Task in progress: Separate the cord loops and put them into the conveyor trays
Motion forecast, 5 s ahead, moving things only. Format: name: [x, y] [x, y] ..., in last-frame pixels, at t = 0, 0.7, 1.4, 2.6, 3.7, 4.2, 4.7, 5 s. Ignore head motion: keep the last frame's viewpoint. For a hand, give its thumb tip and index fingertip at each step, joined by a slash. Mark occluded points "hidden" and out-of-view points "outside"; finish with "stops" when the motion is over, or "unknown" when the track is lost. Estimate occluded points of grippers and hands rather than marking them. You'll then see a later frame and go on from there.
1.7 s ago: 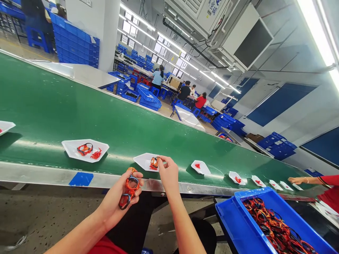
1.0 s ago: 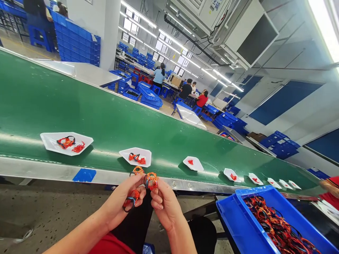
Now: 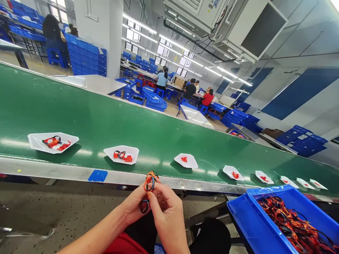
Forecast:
red and black cord loop: [150, 183] [87, 133] stops
red and black cord loop: [144, 206] [143, 194] [160, 192] [168, 196] hidden hidden hidden hidden
orange and black cord loop: [153, 175] [148, 174] [147, 174] [155, 180] hidden [222, 250] [190, 216] [192, 218]
left hand: [154, 185]/[157, 182] [149, 171]/[156, 174] [149, 170]/[158, 172] [167, 199]/[168, 180] unknown
right hand: [151, 194]/[147, 190] [173, 171]/[174, 162] [165, 191]/[161, 197] [165, 197]/[162, 204] unknown

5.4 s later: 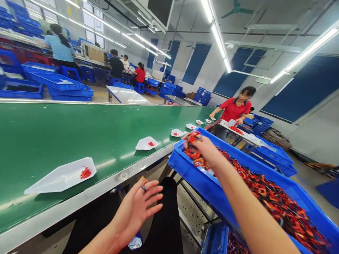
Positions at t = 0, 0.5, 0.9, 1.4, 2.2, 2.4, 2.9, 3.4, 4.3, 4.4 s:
red and black cord loop: [193, 143] outside outside hidden hidden hidden hidden hidden hidden hidden
red and black cord loop: [192, 147] [65, 197] [66, 197] [29, 213] hidden hidden hidden hidden hidden hidden
left hand: [145, 179]/[157, 182] [66, 180]/[70, 178] [63, 179]/[76, 171] [32, 195]/[51, 182] unknown
right hand: [186, 140]/[182, 140] [80, 187]/[58, 179] [79, 195]/[72, 188] [78, 194]/[78, 205] [24, 225]/[24, 225] [21, 221]/[19, 224] outside outside unknown

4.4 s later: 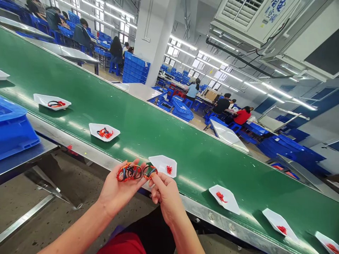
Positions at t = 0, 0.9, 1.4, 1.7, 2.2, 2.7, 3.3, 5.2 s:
orange and black cord loop: hidden hidden hidden [145, 174] [151, 175] [159, 182] [166, 187] [212, 247]
red and black cord loop: [150, 171] [150, 158] [150, 155] [150, 155] [150, 155] [150, 155] [150, 155] hidden
red and black cord loop: [136, 172] [135, 171] [162, 179] [184, 189] [189, 189] [189, 177] stops
red and black cord loop: [124, 173] [123, 172] [144, 183] [151, 188] [157, 191] [171, 199] [195, 203] [230, 181]
left hand: [130, 164]/[137, 160] [127, 163]/[134, 158] [143, 170]/[149, 164] [150, 175]/[154, 168] [154, 176]/[159, 170] [163, 180]/[168, 175] [178, 196]/[177, 186] outside
right hand: [153, 173]/[150, 180] [154, 163]/[152, 158] [165, 179]/[160, 182] [181, 189]/[176, 186] [187, 186]/[182, 185] [164, 209]/[161, 198] [191, 199]/[185, 200] outside

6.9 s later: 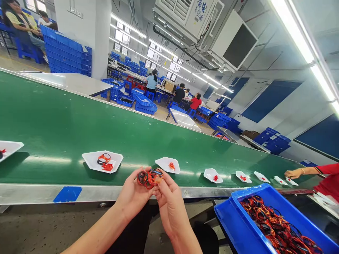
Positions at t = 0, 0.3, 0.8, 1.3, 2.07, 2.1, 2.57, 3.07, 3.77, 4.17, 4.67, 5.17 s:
orange and black cord loop: hidden hidden hidden [125, 175] [132, 177] [132, 178] [132, 178] [133, 178] [136, 180] [137, 181] [137, 180] [139, 182]
red and black cord loop: [155, 176] [161, 178] [158, 163] [129, 161] stops
red and black cord loop: hidden [143, 177] [137, 177] [140, 182] [152, 185] [152, 185] [167, 185] [172, 169] [155, 175] stops
red and black cord loop: hidden [139, 187] [133, 187] [133, 190] [142, 191] [142, 191] [144, 192] [143, 190] [157, 192] [160, 193] [195, 171] [180, 168]
red and black cord loop: [143, 179] [130, 182] [124, 182] [127, 184] [133, 188] [133, 188] [135, 188] [133, 187] [135, 191] [137, 191] [142, 190] [148, 194]
left hand: [145, 170]/[148, 168] [132, 173]/[134, 171] [128, 173]/[130, 171] [132, 176]/[133, 173] [136, 178]/[143, 176] [137, 178]/[143, 176] [137, 179]/[142, 175] [136, 178]/[142, 175] [139, 180]/[145, 177] [140, 181]/[147, 177] [142, 182]/[148, 178] [146, 184]/[152, 180]
right hand: [157, 179]/[157, 169] [168, 179]/[165, 175] [163, 165]/[162, 160] [148, 181]/[145, 181] [157, 184]/[154, 188] [158, 184]/[154, 188] [167, 184]/[164, 187] [177, 170]/[176, 169] [164, 190]/[159, 195] [164, 194]/[159, 194] [194, 171]/[193, 173] [148, 203]/[146, 206]

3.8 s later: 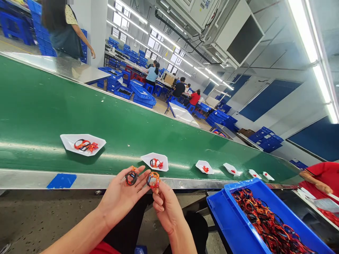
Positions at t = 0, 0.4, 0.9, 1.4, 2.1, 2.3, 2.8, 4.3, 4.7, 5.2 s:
orange and black cord loop: [132, 169] [134, 170] [133, 170] [136, 172] [140, 177] [138, 176] [139, 176] hidden hidden hidden
red and black cord loop: [153, 180] [156, 181] [192, 163] [177, 158] stops
red and black cord loop: [131, 179] [133, 179] [138, 179] [144, 182] [156, 183] [159, 181] [154, 184] [204, 159] stops
left hand: [135, 169]/[142, 167] [137, 171]/[144, 167] [139, 172]/[144, 168] [142, 173]/[149, 171] [150, 180]/[155, 179] [149, 179]/[153, 176] [149, 178]/[153, 175] unknown
right hand: [160, 180]/[155, 184] [160, 183]/[155, 184] [190, 164]/[190, 166] [144, 191]/[141, 194] [163, 186]/[158, 187] [159, 187]/[153, 191] [155, 198]/[149, 190] [243, 219]/[234, 204] [246, 196]/[249, 193] [251, 217]/[252, 216]

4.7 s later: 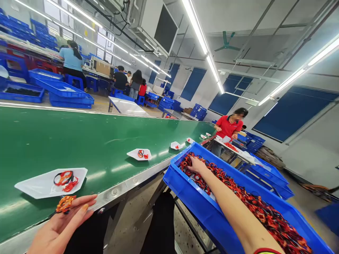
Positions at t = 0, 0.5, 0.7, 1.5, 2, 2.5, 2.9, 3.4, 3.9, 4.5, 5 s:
bunch of red and black cord loops: hidden [194, 172] [200, 169] [107, 190] [115, 189] [119, 192] [122, 197] [127, 204] [115, 203] [108, 199] [107, 204]
red and black cord loop: hidden hidden hidden hidden hidden hidden [135, 187] [144, 175] [143, 165] [125, 165] [125, 165]
red and black cord loop: hidden hidden hidden hidden hidden hidden hidden hidden [127, 194] [119, 186] [133, 184]
right hand: [188, 162]/[190, 158] [192, 175]/[193, 173] [199, 167]/[198, 168] [97, 205]/[99, 192] [111, 189]/[114, 175] [136, 173]/[132, 171] [135, 179]/[130, 180] [144, 172]/[141, 178] [144, 162]/[141, 164] [124, 195]/[121, 193] [139, 182]/[133, 188]

